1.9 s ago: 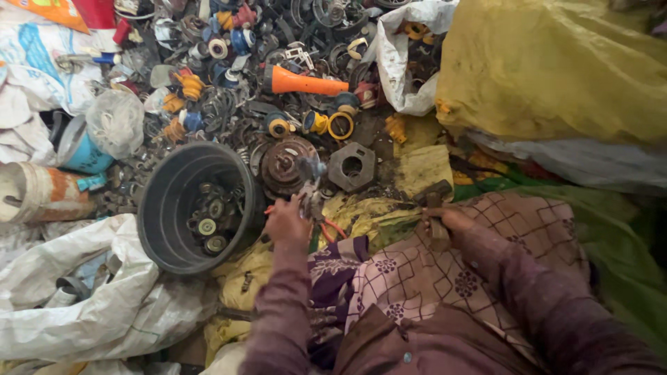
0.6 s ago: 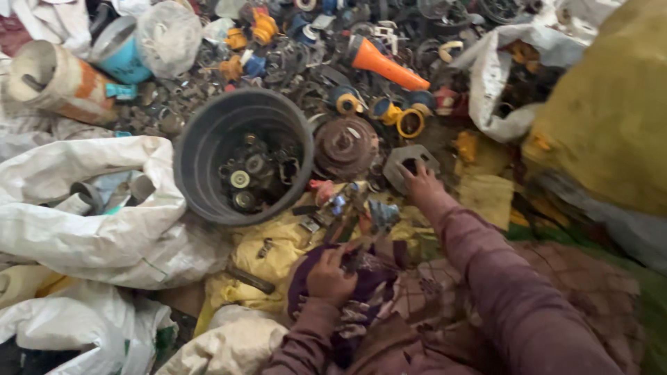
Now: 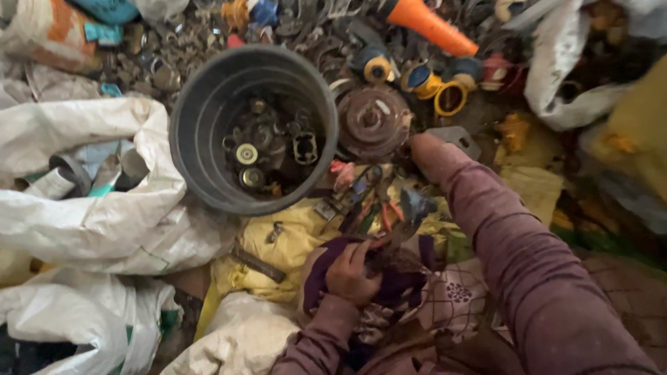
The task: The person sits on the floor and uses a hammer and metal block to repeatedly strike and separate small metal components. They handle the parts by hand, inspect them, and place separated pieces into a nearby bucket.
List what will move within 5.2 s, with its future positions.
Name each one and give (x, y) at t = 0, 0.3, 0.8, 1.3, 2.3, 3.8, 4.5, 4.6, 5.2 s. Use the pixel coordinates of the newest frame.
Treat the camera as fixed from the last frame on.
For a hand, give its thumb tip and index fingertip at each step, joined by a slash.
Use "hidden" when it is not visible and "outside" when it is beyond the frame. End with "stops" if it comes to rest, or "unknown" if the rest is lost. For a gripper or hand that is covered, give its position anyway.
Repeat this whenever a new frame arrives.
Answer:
long pliers with worn red handles: (388, 244) (393, 243) (400, 244) (396, 244) (386, 235) (409, 256) (427, 299) (429, 302) (413, 290)
blue-gray metal regulator housing: (417, 205) (420, 205) (427, 204) (422, 205) (411, 198) (483, 219) (467, 249) (468, 247) (450, 246)
small dark scrap fragment: hidden (414, 139) (405, 108) (410, 169) (604, 115) hidden hidden hidden hidden
left hand: (381, 265)/(369, 240) (387, 268)/(373, 242) (393, 270)/(382, 239) (387, 267)/(375, 240) (376, 257)/(368, 231) (400, 289)/(409, 277) (410, 333)/(415, 286) (417, 335)/(423, 286) (384, 317)/(387, 272)
right hand: (407, 158)/(404, 147) (405, 164)/(402, 156) (402, 122)/(406, 114) (410, 183)/(410, 174) (588, 105)/(616, 115) (515, 213)/(490, 206) (464, 229)/(469, 231) (472, 230)/(471, 235) (461, 236)/(466, 239)

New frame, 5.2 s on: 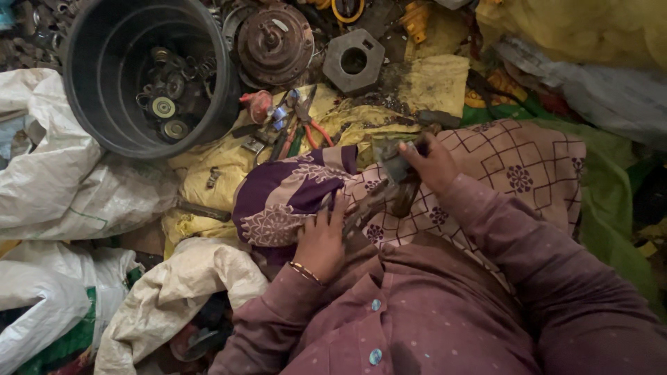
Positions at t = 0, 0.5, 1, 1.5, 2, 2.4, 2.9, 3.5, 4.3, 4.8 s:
wooden-handled hammer: (409, 187) (409, 187) (409, 187) (409, 187) (409, 187) (409, 187) (419, 163) (418, 164) (440, 122) (364, 103)
long pliers with worn red handles: (365, 206) (360, 207) (297, 178) (368, 201) (367, 198) (347, 185) (309, 121) (307, 120) (328, 119) (332, 119)
blue-gray metal regulator housing: (395, 159) (394, 162) (406, 157) (402, 159) (393, 156) (381, 151) (336, 104) (335, 102) (350, 96) (353, 99)
left hand: (343, 237)/(338, 196) (350, 235)/(350, 207) (289, 207)/(311, 194) (358, 231)/(359, 194) (360, 229)/(358, 192) (349, 213)/(328, 196) (311, 146)/(299, 135) (310, 132)/(293, 126) (332, 141)/(318, 132) (341, 139)/(331, 134)
right hand: (401, 146)/(409, 149) (397, 148)/(414, 150) (411, 137)/(418, 141) (408, 143)/(417, 151) (404, 147)/(415, 148) (401, 144)/(400, 148) (409, 153)/(409, 131) (400, 155)/(414, 143) (457, 147)/(465, 128) (402, 130)/(411, 116)

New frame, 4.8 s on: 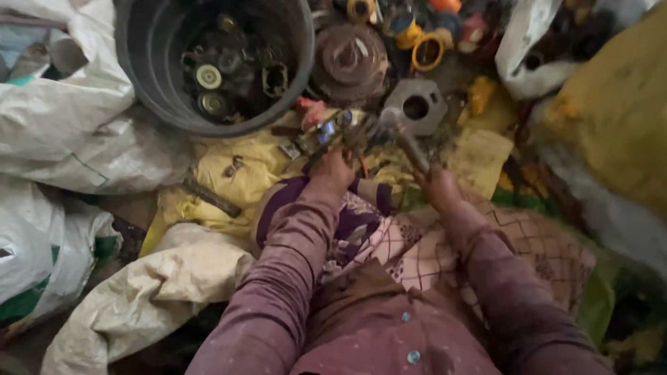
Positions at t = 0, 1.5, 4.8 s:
wooden-handled hammer: (411, 149) (431, 201) (442, 210)
blue-gray metal regulator housing: (379, 131) (370, 136) outside
left hand: (355, 164)/(345, 155) (382, 166)/(361, 151) (169, 319)/(146, 342)
right hand: (414, 177)/(425, 167) (421, 201)/(427, 195) unknown

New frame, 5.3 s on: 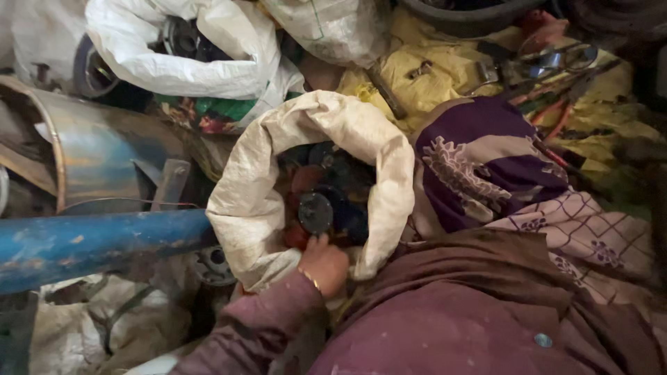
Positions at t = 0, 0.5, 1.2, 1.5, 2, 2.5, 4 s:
cream woven sack with rolled rim: (311, 196) (295, 183) (287, 186) (296, 189) (307, 146) stops
left hand: (336, 274)/(333, 272) (300, 227)/(298, 223) (334, 152)/(319, 168) (366, 155)/(339, 156) (574, 123)/(569, 104) (626, 218)/(612, 205) (630, 199)/(632, 197)

